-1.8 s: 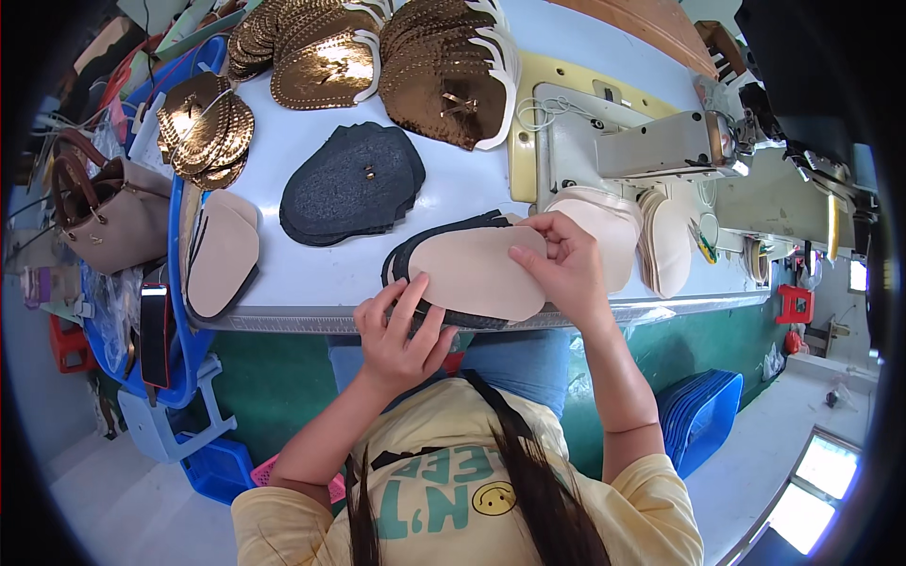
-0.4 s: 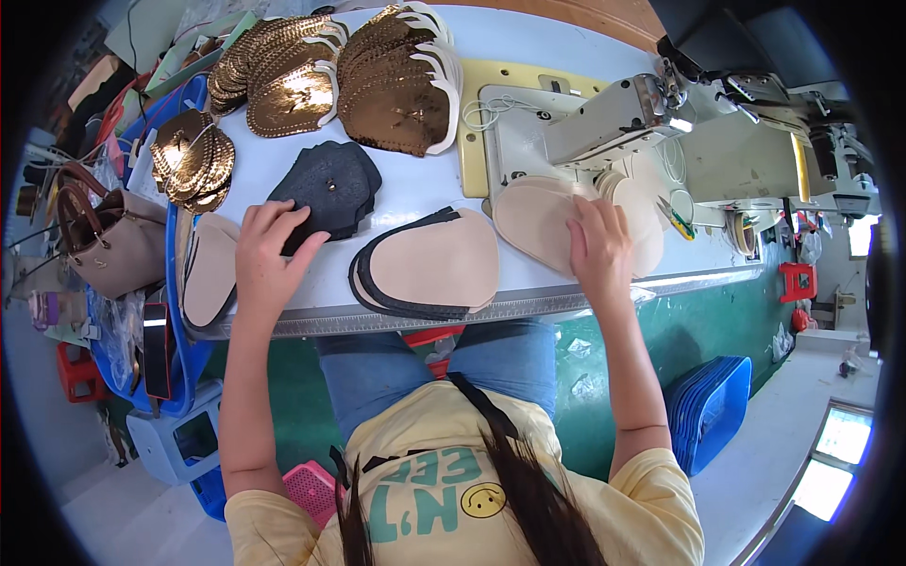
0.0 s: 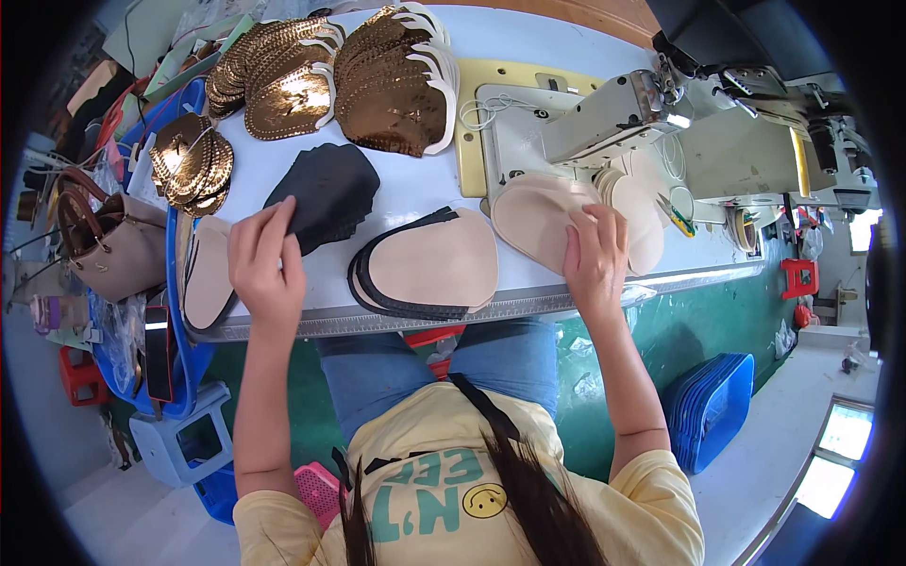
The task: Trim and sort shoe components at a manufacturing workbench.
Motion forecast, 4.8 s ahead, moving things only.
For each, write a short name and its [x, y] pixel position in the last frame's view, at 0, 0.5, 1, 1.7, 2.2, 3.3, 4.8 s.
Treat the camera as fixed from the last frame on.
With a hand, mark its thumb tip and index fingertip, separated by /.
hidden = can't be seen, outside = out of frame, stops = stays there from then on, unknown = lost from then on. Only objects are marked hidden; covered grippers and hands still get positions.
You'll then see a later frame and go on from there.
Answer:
black leather shoe upper: [321, 195] [428, 268] [389, 266] [389, 266] hidden hidden hidden
beige lining piece: [546, 224] [541, 234] [461, 264] [445, 270] [442, 263] hidden hidden
black leather shoe upper: hidden [318, 200] [318, 200] [318, 200] [318, 200] [431, 266] [436, 261]
beige lining piece: hidden hidden [546, 211] [546, 211] [546, 211] [543, 222] [560, 241]
left hand: [289, 234]/[295, 203] [438, 327]/[423, 289] [421, 328]/[408, 298] [432, 337]/[416, 308] [445, 336]/[429, 274] [421, 296]/[424, 264] [432, 323]/[415, 293]
right hand: [576, 227]/[578, 209] [572, 275]/[575, 266] [507, 243]/[505, 235] [493, 252]/[495, 239] [485, 253]/[499, 225] [567, 223]/[577, 207] [578, 235]/[578, 226]

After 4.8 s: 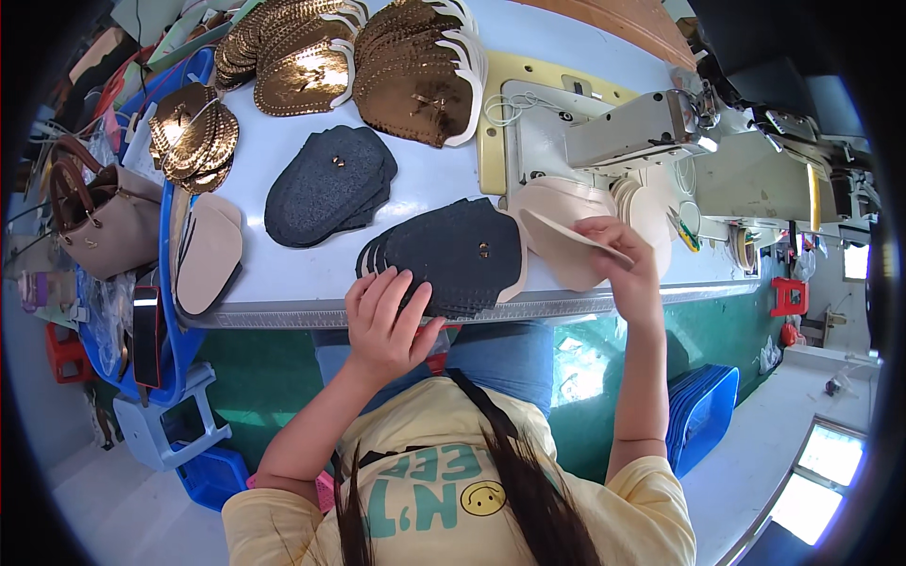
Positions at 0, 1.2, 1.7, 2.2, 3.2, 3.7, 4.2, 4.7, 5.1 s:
black leather shoe upper: [450, 258] [392, 255] [392, 255] [392, 255] hidden hidden hidden hidden hidden
beige lining piece: [573, 246] [466, 259] [457, 254] [456, 252] hidden hidden hidden hidden hidden
black leather shoe upper: [327, 184] [327, 184] [327, 184] [327, 178] [398, 252] stops
beige lining piece: hidden [565, 207] [565, 207] [557, 226] [477, 251] [467, 249] stops
left hand: [438, 320]/[425, 288] [451, 330]/[428, 292] [458, 325]/[427, 265] [338, 216]/[323, 186] [432, 320]/[434, 296] stops
right hand: [591, 241]/[592, 232] [504, 239]/[502, 219] [522, 241]/[532, 224] [581, 233]/[596, 215] [525, 229]/[518, 218] [516, 226]/[508, 218] stops

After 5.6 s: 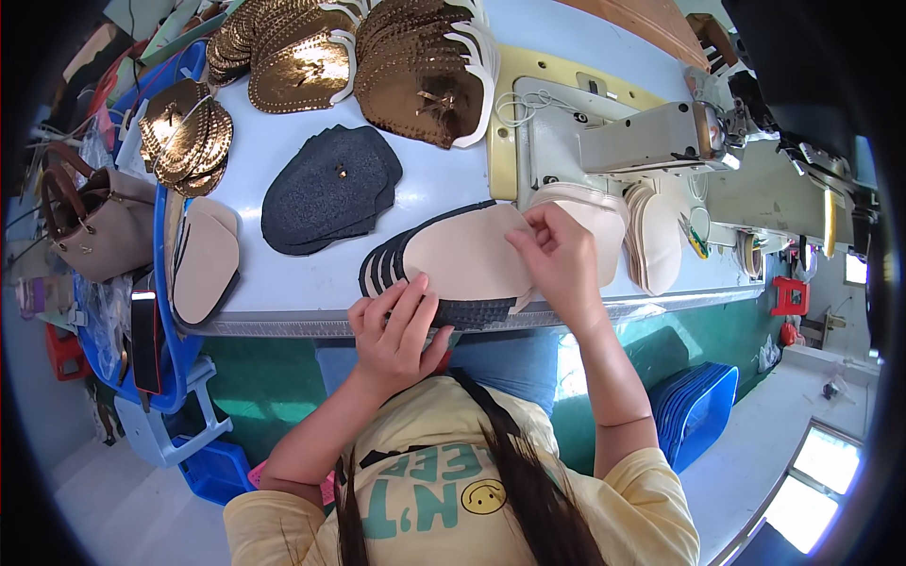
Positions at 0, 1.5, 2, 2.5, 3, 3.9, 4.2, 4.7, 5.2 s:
beige lining piece: [470, 255] [190, 235] stops
black leather shoe upper: [328, 187] [328, 187] [341, 178] [413, 273] [346, 277] stops
beige lining piece: [589, 224] [589, 224] [578, 232] [577, 234] [524, 298] [410, 281] [408, 280] [402, 282] [413, 278]
left hand: [442, 325]/[435, 299] [283, 264]/[263, 220] [338, 225]/[321, 177] [410, 319]/[426, 276] [380, 332]/[377, 310] [389, 337]/[381, 316] [389, 336]/[381, 315] [399, 318]/[375, 288] [344, 232]/[330, 190]
right hand: [513, 243]/[523, 225] [598, 237]/[609, 209] [602, 226]/[610, 203] [597, 242]/[604, 235] [559, 304]/[550, 289] [460, 247]/[456, 235] [456, 249]/[457, 238] [462, 245]/[458, 214] [474, 274]/[458, 262]

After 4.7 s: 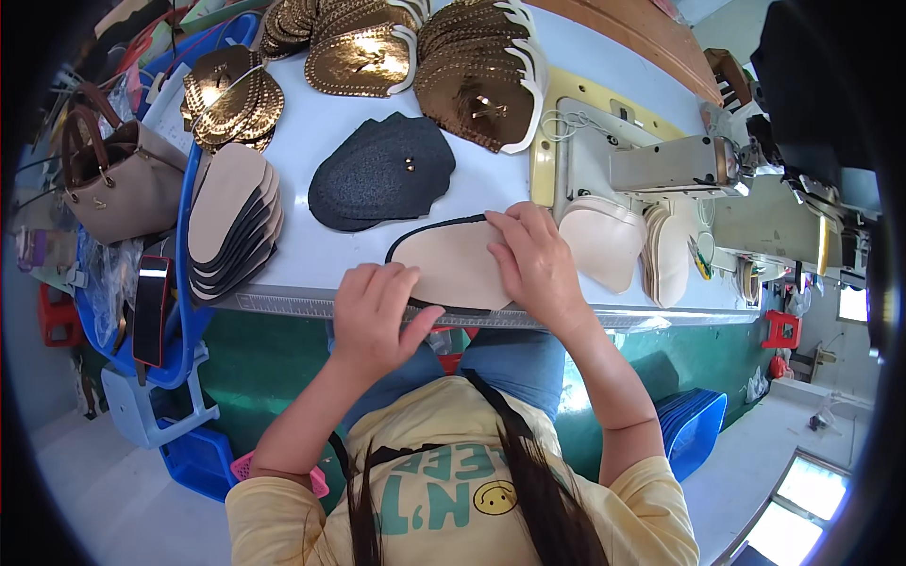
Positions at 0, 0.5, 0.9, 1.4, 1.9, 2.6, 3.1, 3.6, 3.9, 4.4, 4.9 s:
beige lining piece: [456, 266] [462, 263] [536, 237] [582, 237] [481, 270] [474, 270] [480, 268] [501, 280] [501, 280] [501, 280] hidden
black leather shoe upper: [382, 171] [387, 167] [391, 164] [465, 274] [406, 260] [406, 260] [406, 260] [406, 260] [406, 260] hidden hidden
black leather shoe upper: hidden hidden hidden [385, 169] [385, 169] [385, 169] [385, 169] [390, 163] [391, 163] [463, 218] [420, 250]
beige lining piece: [602, 243] [602, 243] [602, 243] [602, 243] [602, 243] [602, 243] [602, 243] [599, 243] [597, 242] [580, 327] [507, 267]
left hand: [434, 306]/[416, 274] [385, 219]/[378, 176] [391, 208]/[382, 178] [467, 325]/[472, 298] [439, 328]/[434, 300] [437, 327]/[430, 304] [468, 334]/[458, 263] [389, 207]/[376, 160] [391, 212]/[383, 165] [406, 242]/[441, 208] [430, 322]/[435, 290]
right hand: [499, 244]/[499, 214] [506, 272]/[496, 258] [557, 247]/[562, 234] [613, 236]/[610, 220] [516, 259]/[514, 245] [510, 263]/[510, 247] [514, 259]/[529, 236] [611, 243]/[625, 225] [611, 246]/[629, 238] [609, 332]/[610, 325] [546, 251]/[544, 238]

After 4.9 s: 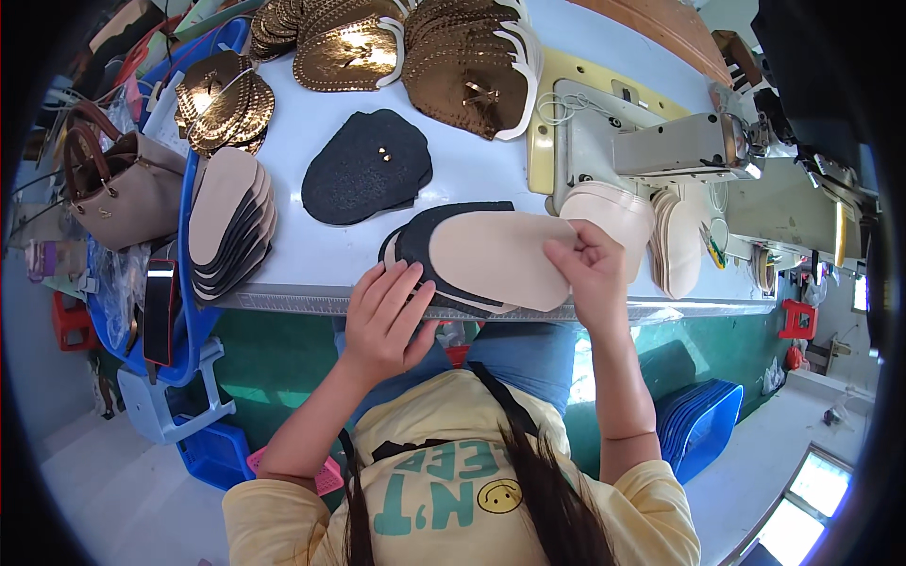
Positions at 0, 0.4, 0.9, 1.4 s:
beige lining piece: [503, 259] [472, 252] [477, 250] [486, 249]
left hand: [429, 317]/[431, 284] [430, 319]/[429, 287] [434, 314]/[427, 287] [459, 316]/[446, 271]
right hand: [546, 241]/[545, 228] [520, 240]/[518, 228] [521, 246]/[531, 215] [526, 245]/[537, 228]

